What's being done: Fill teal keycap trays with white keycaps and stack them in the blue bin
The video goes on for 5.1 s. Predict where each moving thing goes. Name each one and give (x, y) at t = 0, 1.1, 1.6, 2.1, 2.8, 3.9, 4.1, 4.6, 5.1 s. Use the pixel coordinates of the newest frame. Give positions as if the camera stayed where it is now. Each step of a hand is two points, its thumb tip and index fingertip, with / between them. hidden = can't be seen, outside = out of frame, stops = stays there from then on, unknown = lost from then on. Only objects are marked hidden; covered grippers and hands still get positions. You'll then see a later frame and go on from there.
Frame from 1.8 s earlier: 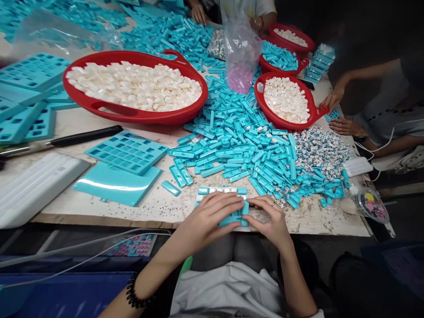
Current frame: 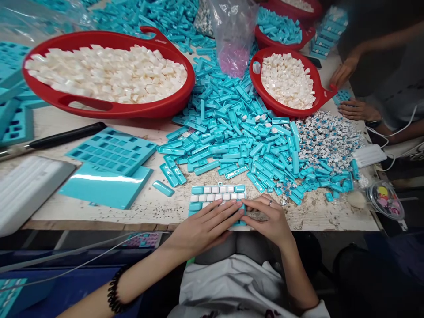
teal keyboard tray with white keycaps: (218, 206) (217, 209) (217, 205) (212, 212) (214, 214) (220, 209) (220, 206) (223, 205) (223, 204)
small blue and white key switch: hidden hidden (287, 186) (290, 189) (292, 192) (254, 210) (216, 220) hidden hidden
left hand: (230, 228)/(245, 212) (225, 226)/(247, 212) (235, 230)/(245, 208) (216, 231)/(233, 207) (219, 226)/(234, 206) (203, 222)/(194, 221) (216, 222)/(211, 191) (217, 218)/(212, 190) (180, 205)/(183, 189)
right hand: (243, 214)/(239, 202) (248, 216)/(242, 201) (288, 189)/(287, 182) (290, 190)/(289, 185) (291, 193)/(290, 188) (258, 213)/(254, 210) (222, 222)/(215, 223) (213, 216)/(207, 215) (211, 215)/(207, 212)

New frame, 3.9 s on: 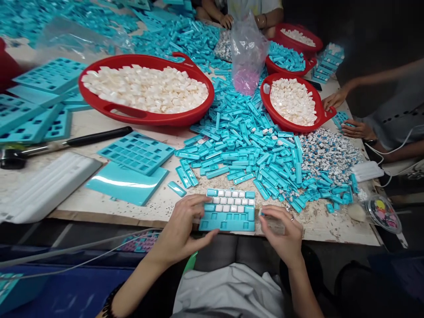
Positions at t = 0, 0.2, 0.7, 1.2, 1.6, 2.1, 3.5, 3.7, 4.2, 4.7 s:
long teal keycap: (176, 188) (176, 188) (176, 188) (176, 188) (180, 194) (209, 213) (216, 215) (214, 216) (216, 214) (218, 213)
small blue and white key switch: (260, 213) (226, 220) hidden hidden hidden hidden hidden hidden hidden hidden
left hand: (212, 222)/(206, 220) (223, 224)/(222, 193) (224, 220)/(222, 192) (194, 204)/(198, 190) (172, 200)/(180, 188) (195, 220)/(202, 210) (212, 220)/(216, 220) (212, 221)/(215, 222) (213, 220)/(216, 223) (194, 206)/(182, 222)
right hand: (263, 216)/(261, 213) (231, 223)/(225, 223) (222, 217)/(216, 216) (220, 216)/(216, 213) (220, 216)/(216, 215) (219, 220)/(217, 207) (227, 218)/(217, 216) (226, 219)/(213, 214) (231, 220)/(215, 215) (256, 199)/(248, 193)

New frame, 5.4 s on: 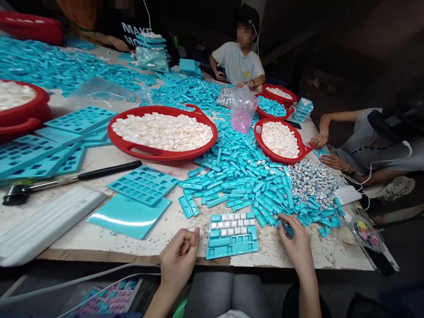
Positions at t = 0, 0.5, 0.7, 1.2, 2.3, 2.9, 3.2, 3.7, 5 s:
small blue and white key switch: hidden (282, 219) (273, 220) (233, 241) (233, 241) (234, 240) (234, 240) (234, 240) hidden
left hand: (197, 232)/(190, 251) (202, 234)/(200, 236) (204, 234)/(205, 238) (206, 236)/(208, 241) (207, 236)/(209, 243) (204, 236)/(203, 246) (200, 235)/(192, 251) (206, 236)/(203, 247) (230, 240)/(227, 211)
right hand: (281, 223)/(278, 216) (284, 221)/(284, 218) (278, 223)/(274, 220) (237, 243)/(233, 242) (239, 241)/(233, 239) (245, 230)/(240, 227) (229, 190)/(224, 187) (259, 163)/(257, 161) (233, 233)/(227, 231)

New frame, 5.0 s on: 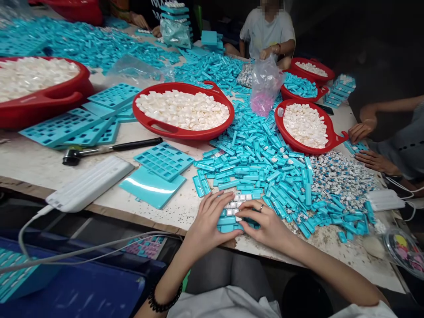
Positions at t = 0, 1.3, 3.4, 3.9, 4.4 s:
left hand: (238, 225)/(237, 197) (235, 236)/(245, 220) unknown
right hand: (241, 219)/(235, 216) (241, 222)/(236, 219) (305, 228)/(300, 220) (306, 223)/(302, 217) (306, 222)/(305, 218)

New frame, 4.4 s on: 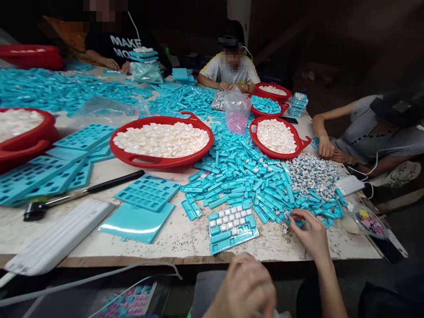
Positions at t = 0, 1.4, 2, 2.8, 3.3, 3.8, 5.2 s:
small blue and white key switch: (290, 216) (241, 229) hidden hidden hidden hidden hidden
white keycap: hidden hidden hidden (251, 194) (233, 225) (232, 226) (243, 227)
right hand: (292, 217)/(290, 214) (244, 230)/(240, 228) (244, 228)/(241, 228) (243, 229)/(240, 229) (242, 229)/(240, 228) (242, 229)/(240, 228) (245, 227)/(240, 227)

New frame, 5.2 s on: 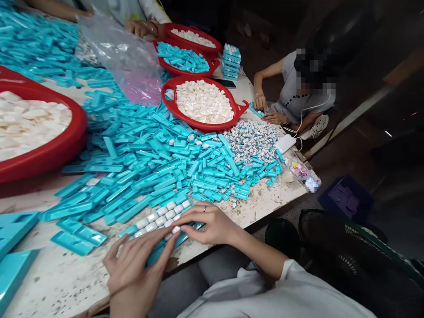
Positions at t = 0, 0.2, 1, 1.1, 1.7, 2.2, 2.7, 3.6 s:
left hand: (168, 242)/(175, 233) (166, 246)/(178, 235) (172, 247)/(174, 234) (172, 246)/(174, 234) (170, 247)/(175, 231) (176, 248)/(176, 231) stops
right hand: (179, 228)/(171, 232) (178, 227)/(172, 230) (177, 229)/(171, 231) (178, 230)/(171, 231) (183, 229)/(170, 232) (183, 230)/(166, 233) (194, 234)/(165, 229) (190, 245)/(169, 229)

